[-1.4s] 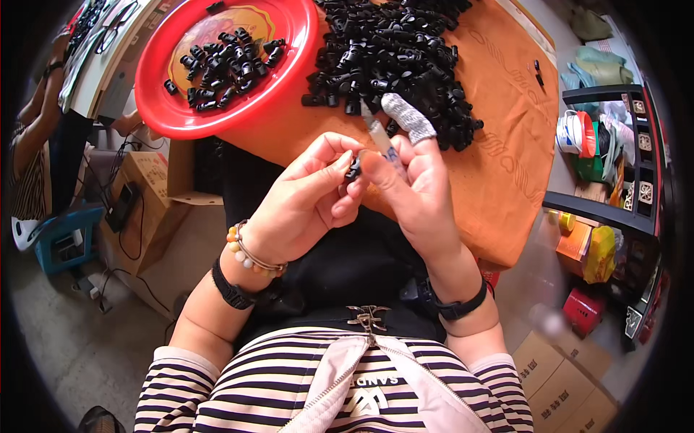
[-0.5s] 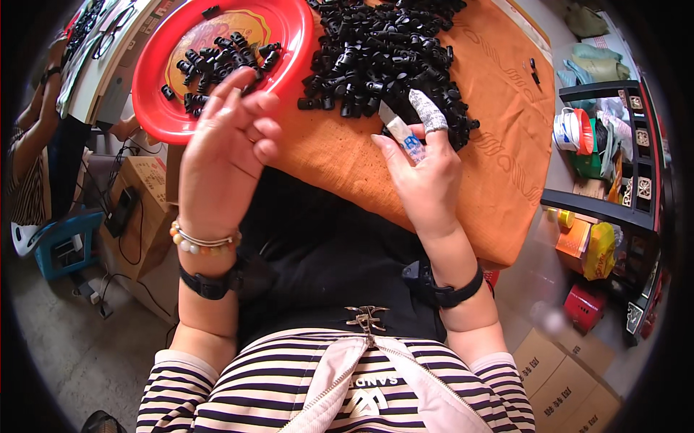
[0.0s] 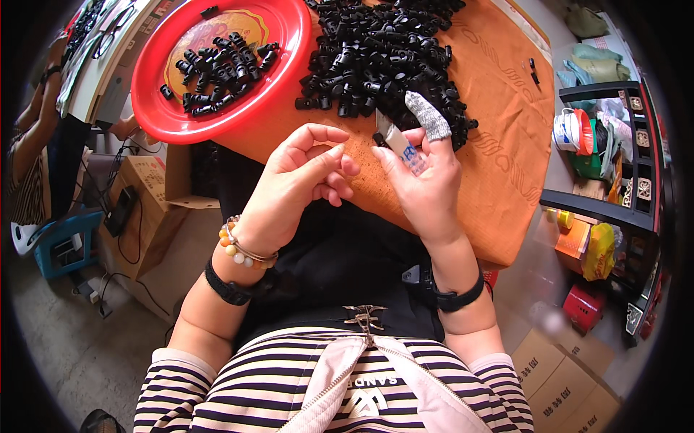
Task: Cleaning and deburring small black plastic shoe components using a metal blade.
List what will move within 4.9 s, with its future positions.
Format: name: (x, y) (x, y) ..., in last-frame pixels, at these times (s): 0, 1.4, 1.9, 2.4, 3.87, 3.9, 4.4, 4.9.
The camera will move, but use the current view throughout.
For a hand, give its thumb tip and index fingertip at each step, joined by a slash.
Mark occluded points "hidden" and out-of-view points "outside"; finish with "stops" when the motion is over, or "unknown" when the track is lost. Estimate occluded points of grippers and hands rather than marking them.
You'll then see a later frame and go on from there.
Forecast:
metal blade with taped handle: (398, 142) (363, 182) (362, 184) (370, 172) (362, 181) (361, 181) (368, 170) (368, 139)
small black plastic part: (381, 140) (348, 158) (346, 161) (341, 171) (346, 158) (346, 158) (337, 170) (343, 169)
left hand: (335, 150)/(347, 139) (329, 147)/(339, 147) (329, 151)/(337, 150) (331, 151)/(341, 148) (327, 152)/(339, 147) (328, 152)/(340, 147) (328, 153)/(338, 152) (336, 153)/(345, 158)
right hand: (387, 148)/(411, 108) (358, 190)/(364, 149) (358, 193)/(361, 154) (370, 184)/(373, 150) (359, 188)/(362, 148) (359, 189)/(361, 149) (367, 185)/(366, 150) (367, 147)/(372, 111)

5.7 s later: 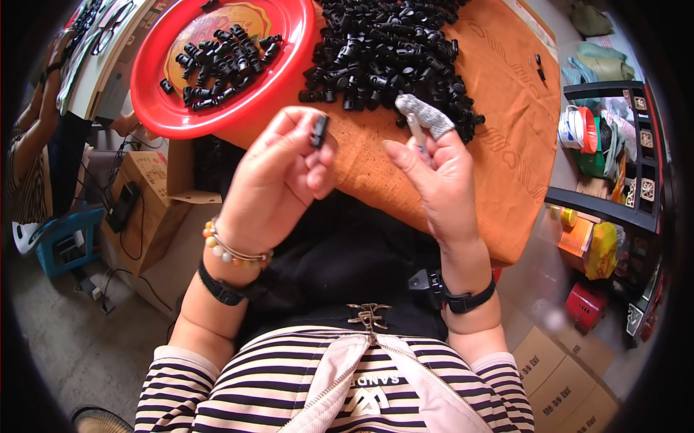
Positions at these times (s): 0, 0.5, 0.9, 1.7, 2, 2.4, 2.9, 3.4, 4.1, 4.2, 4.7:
metal blade with taped handle: (418, 133) (433, 130) (419, 121) (418, 144) (414, 155) (391, 153) (367, 181) stops
small black plastic part: hidden hidden hidden (376, 158) (364, 162) (352, 160) (351, 154) (352, 155) stops
left hand: (301, 121)/(322, 114) (196, 88)/(219, 56) (315, 128)/(335, 114) (358, 160)/(374, 152) (344, 151)/(363, 144) (343, 140)/(369, 148) (337, 138)/(351, 138) (338, 141)/(351, 139) (336, 138)/(348, 149) stops
right hand: (392, 141)/(407, 101) (416, 137)/(435, 109) (412, 128)/(432, 92) (385, 165)/(395, 138) (385, 173)/(400, 117) (385, 186)/(393, 119) (365, 190)/(370, 147) (367, 192)/(372, 149) (369, 192)/(372, 150) (367, 193)/(372, 150) (368, 196)/(368, 155)

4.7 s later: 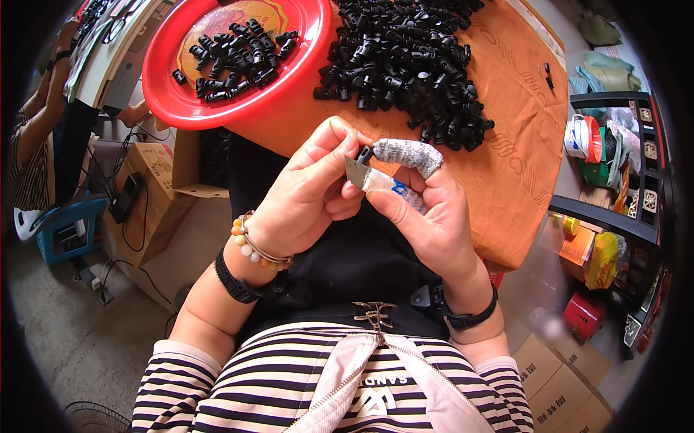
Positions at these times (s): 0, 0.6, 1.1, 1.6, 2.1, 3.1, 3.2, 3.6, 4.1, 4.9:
metal blade with taped handle: (378, 182) (384, 178) (378, 183) (379, 186) (379, 188) (393, 127) (387, 126) (411, 132) (457, 141) (422, 156)
small black plastic part: (363, 157) (355, 168) (363, 158) (363, 161) (363, 162) (363, 165) (362, 166) (343, 146) hidden hidden
right hand: (381, 194)/(382, 154) (384, 190)/(385, 150) (378, 195)/(381, 152) (383, 197)/(382, 153) (383, 200)/(380, 158) (378, 141)/(386, 99) (377, 144)/(385, 105) (395, 144)/(404, 108) (440, 142)/(465, 115) (411, 165)/(433, 121)

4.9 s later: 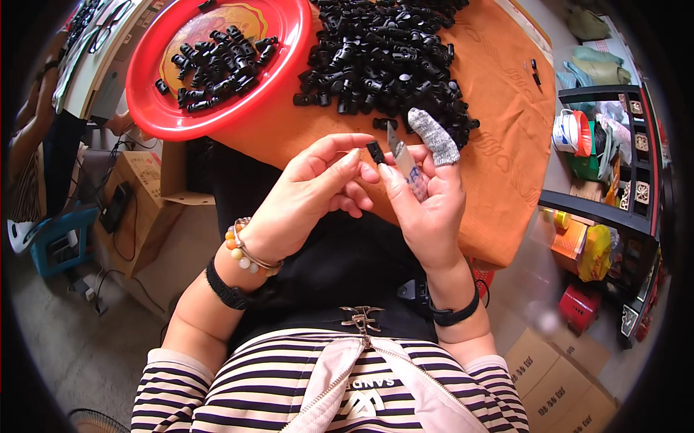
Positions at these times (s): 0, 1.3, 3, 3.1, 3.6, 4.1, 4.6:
metal blade with taped handle: (403, 159) (362, 188) (366, 161) (359, 169) (358, 184) stops
small black plastic part: (376, 154) (346, 162) (338, 163) (336, 163) (342, 159) stops
left hand: (356, 157)/(368, 146) (330, 147)/(345, 150) (330, 150)/(343, 151) (328, 148)/(341, 149) (327, 145)/(340, 152) unknown
right hand: (392, 169)/(414, 124) (363, 200)/(365, 158) (371, 170)/(372, 131) (367, 177)/(368, 138) (357, 192)/(359, 151) (359, 198)/(360, 159) (362, 198)/(360, 161)

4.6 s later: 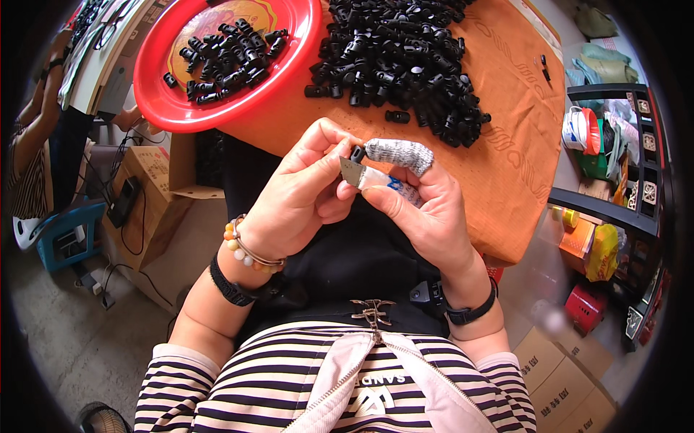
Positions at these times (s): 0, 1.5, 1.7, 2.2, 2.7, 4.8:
metal blade with taped handle: (373, 179) (432, 121) (418, 122) (403, 130) (405, 143) (384, 129)
small black plastic part: (357, 156) (233, 75) hidden hidden hidden hidden
small black plastic part: (397, 116) (397, 116) (397, 116) (385, 129) (365, 160) (363, 166)
left hand: (342, 143)/(349, 147) (214, 89)/(235, 62) (190, 84)/(211, 49) (341, 137)/(358, 129) (347, 147)/(370, 141) (353, 150)/(363, 143)
right hand: (375, 190)/(373, 153) (411, 129)/(426, 96) (406, 128)/(423, 92) (397, 140)/(414, 93) (385, 164)/(406, 100) (374, 146)/(377, 104)

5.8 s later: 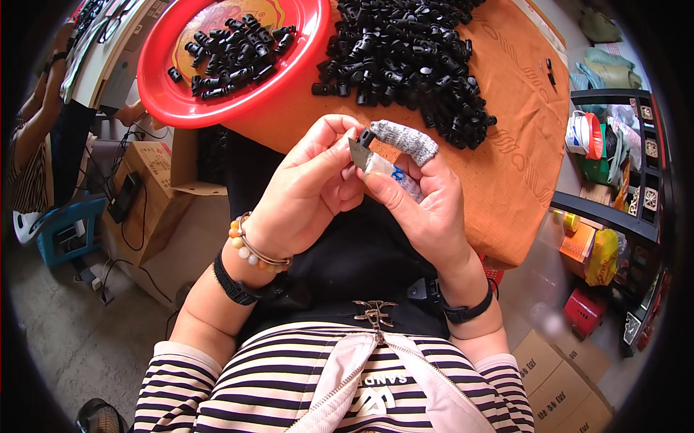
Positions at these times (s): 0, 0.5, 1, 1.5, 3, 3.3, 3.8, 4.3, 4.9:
metal blade with taped handle: (380, 167) (380, 166) (378, 165) (396, 126) (373, 98) (389, 122) (419, 125) (410, 130) (402, 149)
small black plastic part: hidden hidden hidden hidden hidden hidden (390, 130) (385, 129) (371, 148)
left hand: (350, 138)/(360, 128) (348, 144)/(358, 130) (344, 144)/(355, 129) (352, 138)/(362, 142) (320, 125)/(338, 110) (335, 131)/(348, 119) (349, 140)/(357, 132) (349, 138)/(358, 132) (362, 145)/(369, 139)
right hand: (376, 174)/(379, 132) (378, 175)/(377, 134) (377, 176)/(374, 137) (400, 141)/(398, 95) (382, 113)/(383, 63) (395, 132)/(409, 78) (410, 129)/(418, 95) (396, 139)/(409, 98) (385, 163)/(399, 111)

